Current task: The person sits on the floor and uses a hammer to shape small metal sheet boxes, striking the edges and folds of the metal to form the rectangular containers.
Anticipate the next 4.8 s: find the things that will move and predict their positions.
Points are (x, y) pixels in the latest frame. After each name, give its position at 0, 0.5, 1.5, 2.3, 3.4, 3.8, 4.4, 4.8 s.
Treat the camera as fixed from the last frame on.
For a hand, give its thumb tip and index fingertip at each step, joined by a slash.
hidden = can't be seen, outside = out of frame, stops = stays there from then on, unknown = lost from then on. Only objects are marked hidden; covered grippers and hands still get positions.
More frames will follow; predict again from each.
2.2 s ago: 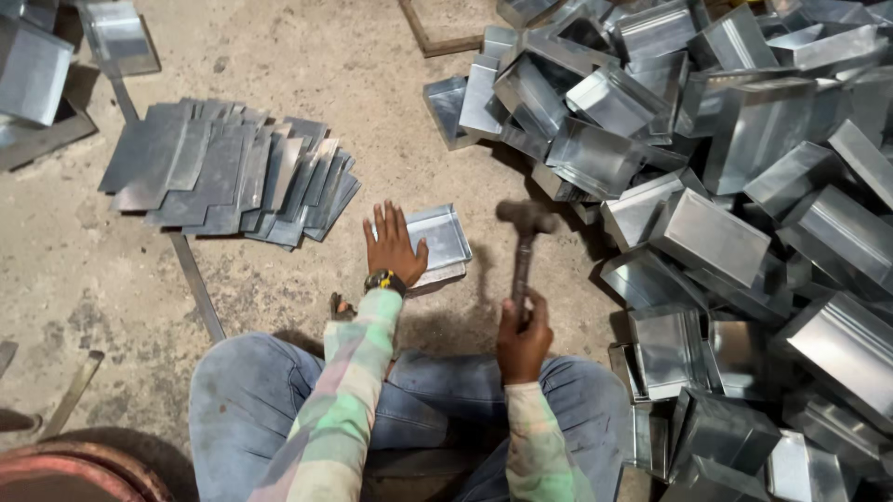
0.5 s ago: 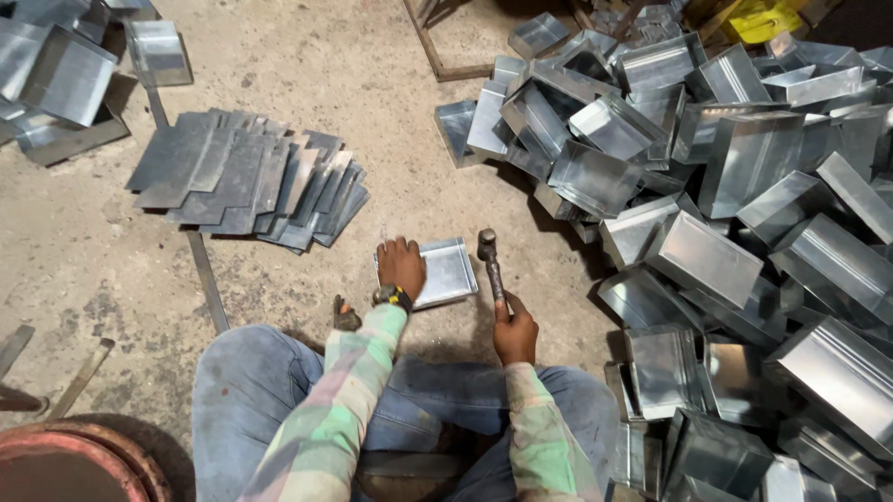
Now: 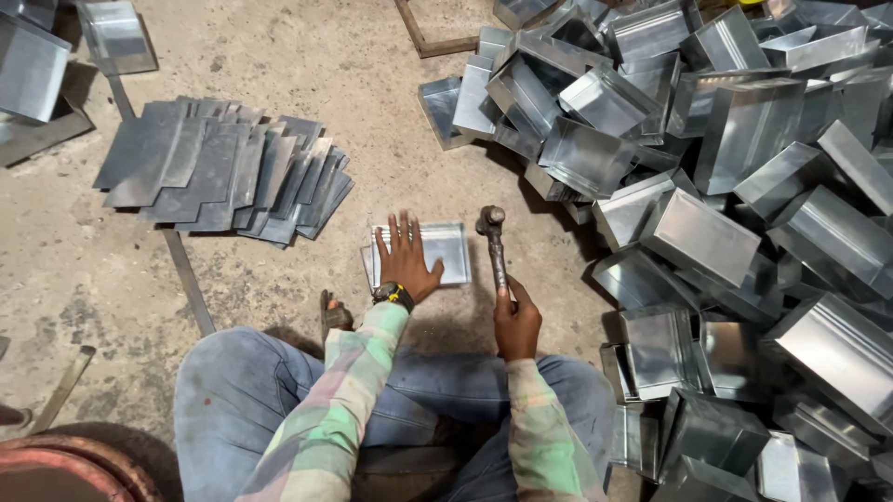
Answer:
ball-peen hammer: (497, 251) (484, 267) (497, 264) (479, 269) (439, 274) (414, 276) (402, 274) (406, 280)
shallow sheet metal box: (419, 254) (419, 239) (418, 271) (404, 256) (438, 256) stops
left hand: (438, 263)/(411, 219) (431, 240)/(406, 200) (403, 249)/(400, 249) (414, 260)/(406, 238) (401, 279)/(382, 251) stops
right hand: (502, 290)/(507, 276) (494, 301)/(499, 290) (501, 304)/(507, 293) (491, 309)/(488, 293) (437, 314)/(438, 303) (427, 316)/(431, 290) (426, 313)/(427, 281) (431, 323)/(434, 292)

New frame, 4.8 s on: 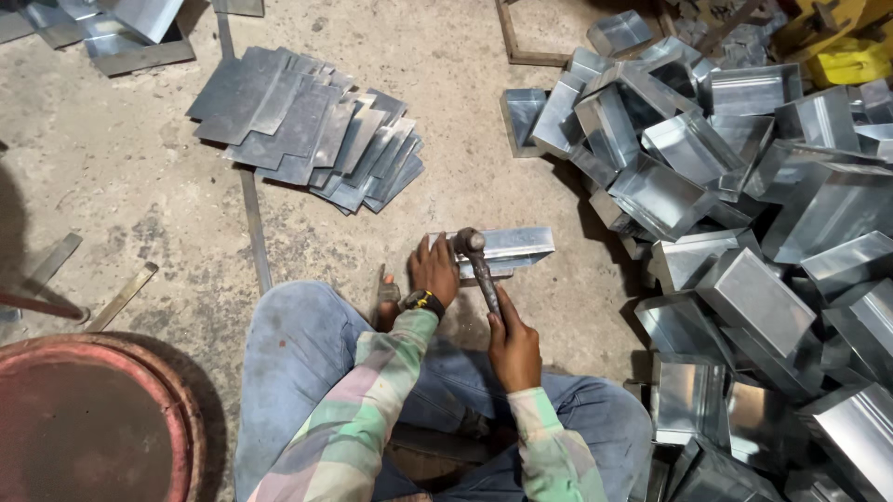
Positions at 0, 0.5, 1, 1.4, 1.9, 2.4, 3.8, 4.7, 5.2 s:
ball-peen hammer: (480, 271) (513, 271) (582, 271) (625, 297) (575, 275) (574, 277) (504, 275) (552, 287) (550, 305)
shallow sheet metal box: (495, 250) (497, 250) (469, 252) (477, 253) (471, 249) (469, 250) (485, 257) (486, 259) (415, 187)
left hand: (455, 267)/(443, 236) (452, 266)/(438, 238) (513, 268)/(498, 240) (496, 269)/(493, 241) (488, 251)/(488, 238) (485, 252)/(486, 237) (441, 260)/(437, 245) (493, 253)/(500, 228) (389, 152)/(354, 161)
right hand: (496, 317)/(504, 288) (515, 319)/(526, 294) (574, 317)/(585, 294) (602, 343)/(623, 315) (566, 321)/(571, 301) (564, 315)/(553, 307) (510, 323)/(516, 312) (552, 324)/(561, 306) (545, 325)/(549, 314)

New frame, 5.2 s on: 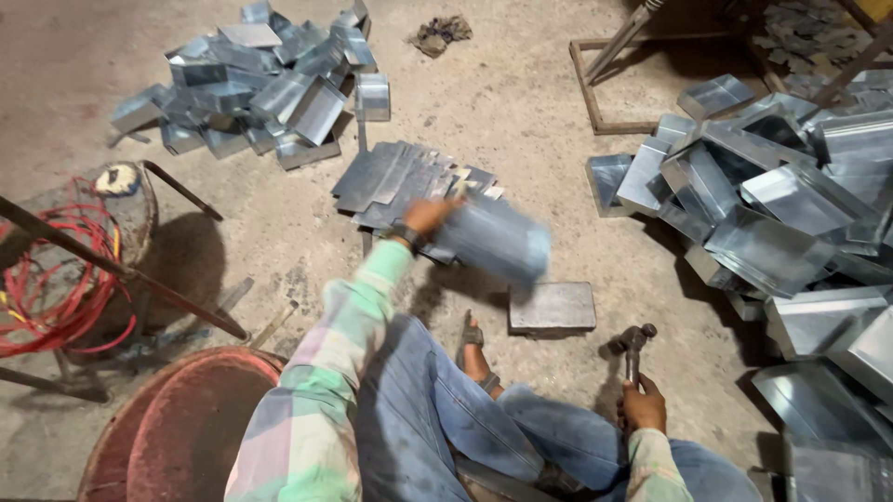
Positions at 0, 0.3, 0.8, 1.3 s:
ball-peen hammer: (632, 361) (618, 365) (601, 371) (593, 371)
shallow sheet metal box: (491, 237) (340, 39) hidden hidden
left hand: (468, 207)/(441, 216) (301, 112)/(301, 146) (521, 298)/(505, 285) (517, 292)/(501, 271)
right hand: (626, 381)/(632, 372) (614, 385)/(623, 377) (600, 393)/(610, 381) (588, 397)/(594, 385)

